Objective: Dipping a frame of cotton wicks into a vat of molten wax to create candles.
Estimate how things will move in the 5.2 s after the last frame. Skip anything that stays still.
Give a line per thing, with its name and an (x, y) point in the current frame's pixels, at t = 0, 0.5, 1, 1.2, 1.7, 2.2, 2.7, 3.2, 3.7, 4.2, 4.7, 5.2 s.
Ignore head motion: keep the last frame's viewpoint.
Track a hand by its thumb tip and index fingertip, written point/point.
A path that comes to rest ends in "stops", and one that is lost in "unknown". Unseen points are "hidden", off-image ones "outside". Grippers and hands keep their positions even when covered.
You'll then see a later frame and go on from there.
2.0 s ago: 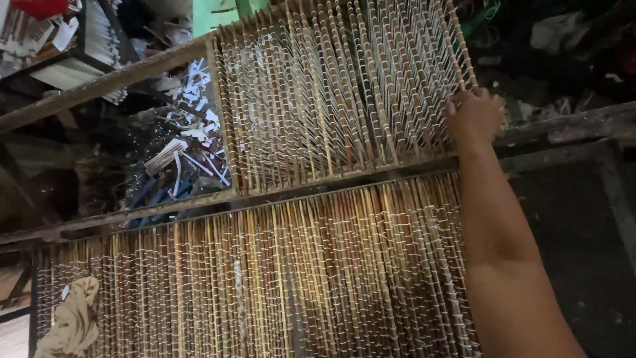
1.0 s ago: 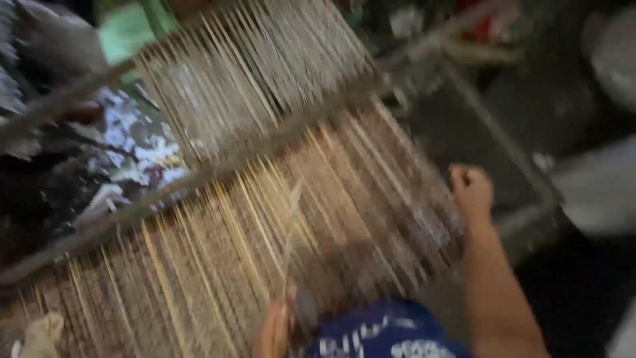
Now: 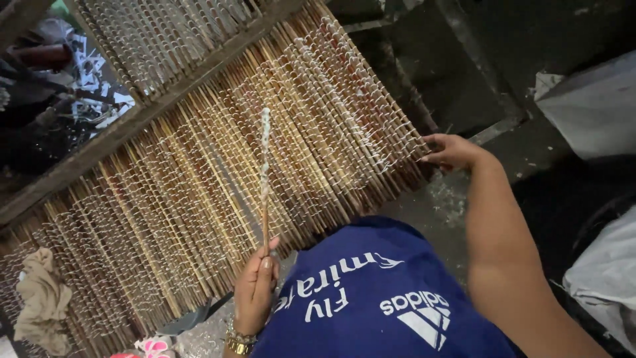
three wooden rods with hanging white wicks: (372, 87) (384, 87) (381, 83) (380, 82) (386, 77) (384, 77) (386, 75) (387, 75) (409, 41) outside (620, 280) outside
wax-coated stick: (265, 194) (277, 193) (282, 197) (275, 203) (264, 208) (268, 208) (268, 206) (265, 209) (229, 213) (160, 197) (278, 266) outside
left hand: (268, 260)/(278, 242) (281, 258)/(291, 241) (285, 265)/(299, 264) (280, 270)/(292, 257) (272, 278)/(280, 258) (274, 275)/(282, 257) (273, 272)/(282, 254) (271, 275)/(279, 256) (226, 276)/(241, 252) (169, 259)/(188, 237) (265, 305)/(288, 296) outside
right hand: (424, 161)/(419, 143) (446, 138)/(441, 129) (412, 132)/(414, 129) (408, 132)/(410, 129) (418, 123)/(416, 122) (411, 123)/(413, 121) (407, 123)/(414, 122) (410, 123)/(416, 121) (451, 104)/(462, 99) outside outside outside

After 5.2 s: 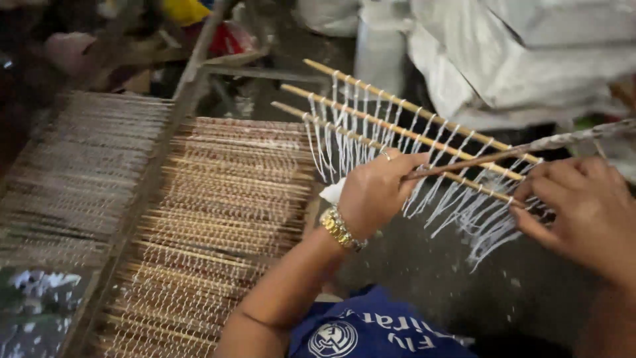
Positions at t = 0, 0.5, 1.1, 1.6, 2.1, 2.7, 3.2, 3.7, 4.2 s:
three wooden rods with hanging white wicks: (422, 147) (517, 269) (627, 331) outside outside outside outside outside outside
wax-coated stick: (497, 156) (610, 338) outside outside outside outside outside outside outside
left hand: (417, 175)/(426, 160) (490, 281)/(495, 284) (570, 354)/outside outside outside outside outside outside outside
right hand: (516, 208)/(524, 200) outside outside outside outside outside outside outside outside

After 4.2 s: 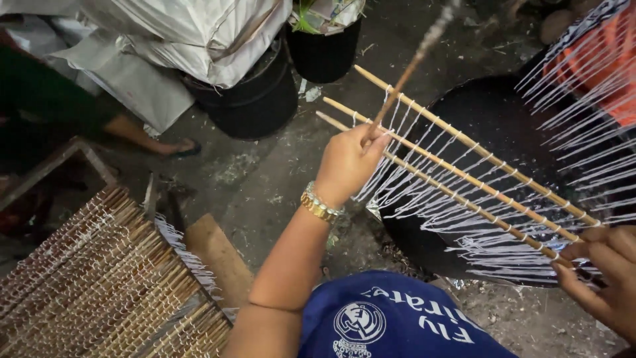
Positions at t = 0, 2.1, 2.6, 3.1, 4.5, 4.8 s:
three wooden rods with hanging white wicks: (467, 184) hidden (512, 188) (523, 182) (607, 146) (513, 177)
wax-coated stick: (397, 87) (323, 52) (328, 33) (337, 46) (464, 147) (347, 146)
left hand: (386, 138)/(384, 147) (362, 85)/(368, 89) (377, 74)/(387, 66) (377, 88)/(379, 76) (437, 179)/(456, 161) (355, 188)/(362, 179)

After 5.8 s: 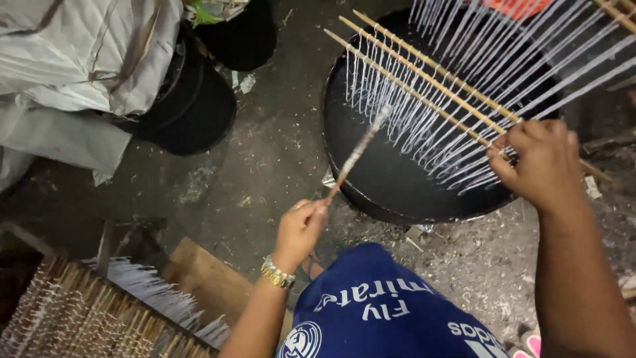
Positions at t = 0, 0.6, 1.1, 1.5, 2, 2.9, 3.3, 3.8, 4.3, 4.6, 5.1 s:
three wooden rods with hanging white wicks: (437, 99) (421, 103) (423, 102) (420, 107) (417, 109) (414, 116) (412, 118) (413, 120) (417, 112) (455, 64) (518, 18)
wax-coated stick: (350, 164) (344, 143) (367, 148) (369, 151) (376, 160) hidden hidden hidden (259, 267) (181, 248) (352, 176)
left hand: (320, 207)/(326, 211) (341, 163)/(348, 147) (361, 157)/(369, 150) (366, 156)/(373, 153) (375, 163)/(380, 165) (373, 170)/(376, 181) (380, 168)/(373, 182) (362, 200)/(350, 211) (231, 250)/(228, 240) (99, 158)/(107, 157) (332, 218)/(347, 212)
right hand: (493, 155)/(503, 151) (482, 156)/(487, 149) (477, 157)/(481, 149) (473, 159)/(476, 153) (468, 162)/(472, 155) (460, 164)/(461, 159) (458, 168)/(459, 162) (453, 165)/(455, 159) (469, 155)/(472, 151) (553, 111)/(563, 103) (623, 56)/(634, 41)

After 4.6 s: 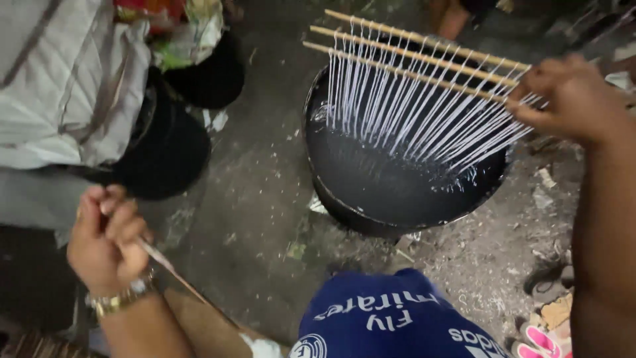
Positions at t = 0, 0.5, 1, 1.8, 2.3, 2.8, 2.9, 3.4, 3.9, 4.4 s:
three wooden rods with hanging white wicks: (422, 80) (470, 37) (485, 36) (491, 11) (481, 24) (484, 25) (486, 27) (485, 26) (496, 21) (499, 27)
wax-coated stick: (189, 286) (347, 190) (475, 146) (407, 183) (443, 161) (419, 180) (446, 166) (432, 174) (440, 151) (451, 149)
left hand: (95, 204)/(104, 202) (335, 233)/(347, 226) (443, 176)/(442, 155) (377, 216)/(382, 210) (410, 194)/(412, 183) (389, 217)/(392, 201) (407, 209)/(411, 188) (401, 207)/(402, 210) (405, 193)/(406, 172) (420, 179)/(421, 177)
right hand: (511, 109)/(518, 102) (558, 59)/(563, 47) (568, 59)/(573, 49) (581, 24)/(590, 19) (571, 31)/(585, 21) (581, 22)/(589, 11) (584, 21)/(590, 11) (589, 12)/(601, 6) (595, 17)/(613, 4) (591, 31)/(606, 19)

